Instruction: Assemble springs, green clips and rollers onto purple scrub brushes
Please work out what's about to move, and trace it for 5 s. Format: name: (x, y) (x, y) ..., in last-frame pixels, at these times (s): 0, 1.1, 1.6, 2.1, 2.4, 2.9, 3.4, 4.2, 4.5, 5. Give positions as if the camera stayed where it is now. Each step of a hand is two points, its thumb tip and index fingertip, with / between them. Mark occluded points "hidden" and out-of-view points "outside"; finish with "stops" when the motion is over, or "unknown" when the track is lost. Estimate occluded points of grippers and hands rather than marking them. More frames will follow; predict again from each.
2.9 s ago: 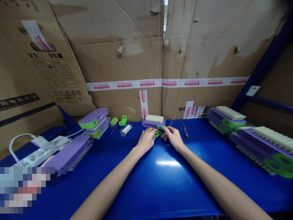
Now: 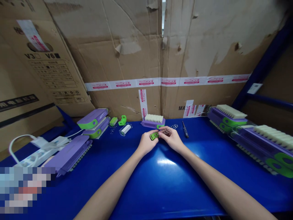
metal coil spring: (170, 129) (170, 132) (169, 133) (169, 135) (168, 137) (169, 137) (167, 136) stops
left hand: (157, 139)/(159, 131) (157, 138)/(159, 129) (157, 138)/(156, 124) (156, 137)/(155, 130) (156, 137)/(155, 128) (155, 136)/(157, 128) (156, 136)/(157, 130) stops
right hand: (158, 133)/(159, 130) (158, 134)/(157, 134) (158, 136)/(157, 134) (157, 137)/(156, 133) (157, 138)/(156, 133) (158, 138)/(156, 131) (158, 137)/(156, 134) (157, 138)/(154, 133) (158, 138)/(156, 134) (157, 137)/(155, 135)

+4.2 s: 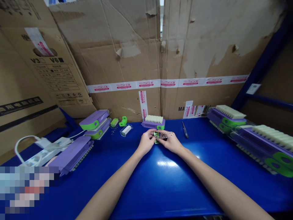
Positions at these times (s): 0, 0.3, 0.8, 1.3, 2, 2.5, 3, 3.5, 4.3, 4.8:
metal coil spring: (166, 136) (167, 136) (166, 135) (162, 132) (164, 141) (163, 140) (163, 138) (153, 133) (162, 142) (159, 134)
left hand: (156, 138)/(157, 131) (156, 136)/(157, 131) (157, 139)/(158, 131) (160, 139)/(160, 131) (160, 140)/(161, 133) (159, 141)/(162, 133) (162, 140)/(163, 135) (159, 140)/(161, 132) stops

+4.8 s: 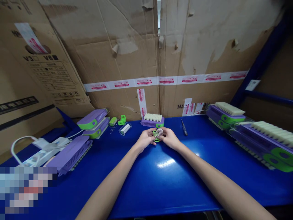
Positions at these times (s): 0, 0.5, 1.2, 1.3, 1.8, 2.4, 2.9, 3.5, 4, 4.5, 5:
green plastic clip: (156, 136) (155, 134) (155, 133) (155, 132) (154, 133) (153, 136) (154, 136) (155, 134) (156, 132) (157, 132) (152, 130)
metal coil spring: (158, 133) (155, 131) (162, 131) (163, 131) (161, 132) (163, 129) (165, 131) (167, 131) (168, 131) (169, 128) (164, 122)
left hand: (159, 139)/(159, 129) (157, 143)/(158, 128) (157, 138)/(157, 127) (157, 138)/(156, 127) (156, 138)/(153, 131) (157, 139)/(152, 134) (157, 139)/(156, 137) (156, 137)/(157, 132) (156, 136)/(157, 131) (156, 136)/(157, 132) (153, 132)/(152, 129)
right hand: (157, 137)/(156, 133) (156, 137)/(155, 129) (157, 134)/(154, 129) (157, 134)/(155, 129) (156, 135)/(153, 131) (156, 136)/(155, 131) (156, 138)/(156, 134) (157, 135)/(158, 131) (157, 131)/(158, 129) (158, 131)/(159, 129) (158, 130)/(161, 122)

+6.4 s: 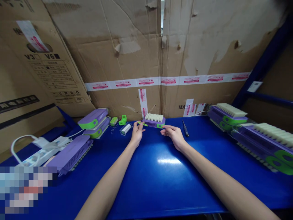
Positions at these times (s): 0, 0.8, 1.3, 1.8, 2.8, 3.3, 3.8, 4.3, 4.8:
purple scrub brush: (154, 120) (159, 122) (159, 122) (159, 122) (159, 122) (159, 122) (159, 122) (158, 124) (160, 128)
green plastic clip: (142, 123) (143, 125) (134, 125) (125, 125) hidden hidden hidden (145, 126) (147, 128)
metal coil spring: (149, 113) (150, 113) (145, 118) (139, 123) (144, 129) (143, 127) (144, 126) hidden hidden
right hand: (164, 127)/(162, 127) (167, 127)/(163, 126) (169, 126)/(166, 125) (173, 123)/(171, 124) (169, 127)/(168, 120) (167, 130)/(167, 119) (167, 130)/(167, 119) (168, 128)/(168, 119) (168, 125)/(172, 115)

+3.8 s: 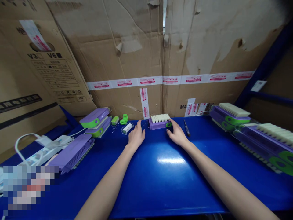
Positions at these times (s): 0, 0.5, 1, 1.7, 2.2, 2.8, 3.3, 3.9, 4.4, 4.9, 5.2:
purple scrub brush: (160, 122) (159, 124) (161, 127) stops
left hand: (144, 130)/(141, 121) (149, 132)/(149, 131) (149, 135)/(149, 135) (150, 135)/(150, 123) (151, 134)/(150, 126) (152, 134)/(149, 124) (152, 134)/(149, 127) (152, 134)/(149, 125) (153, 137)/(150, 124) (148, 133)/(147, 123) (147, 132)/(147, 123)
right hand: (168, 129)/(168, 118) (169, 127)/(169, 119) (169, 124)/(173, 114) (164, 135)/(169, 115) (164, 134)/(170, 116) (164, 134)/(170, 116) (164, 134)/(170, 116) (164, 134)/(169, 116) (164, 132)/(172, 115) stops

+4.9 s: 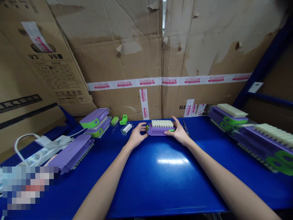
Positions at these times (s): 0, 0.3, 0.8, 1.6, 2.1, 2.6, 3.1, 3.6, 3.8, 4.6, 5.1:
purple scrub brush: (162, 128) (162, 128) (160, 129) (158, 126) (155, 126) (158, 125) (160, 126) (161, 128) (162, 129) (165, 124) (163, 124)
green plastic clip: (147, 128) (148, 128) hidden hidden (154, 124) (160, 129) (161, 130) (154, 133) (152, 134) hidden hidden
left hand: (148, 134)/(147, 124) (147, 133)/(146, 124) (150, 134)/(149, 125) (152, 129)/(144, 120) (151, 130)/(153, 122) (153, 133)/(158, 130) (151, 131)/(156, 129) (149, 131)/(153, 132) (147, 130)/(151, 129) (152, 128)/(151, 125) (156, 134)/(154, 127)
right hand: (164, 132)/(172, 116) (164, 133)/(171, 116) (163, 136)/(169, 116) (161, 135)/(169, 115) (160, 135)/(168, 116) (161, 134)/(167, 116) (162, 134)/(164, 117) unknown

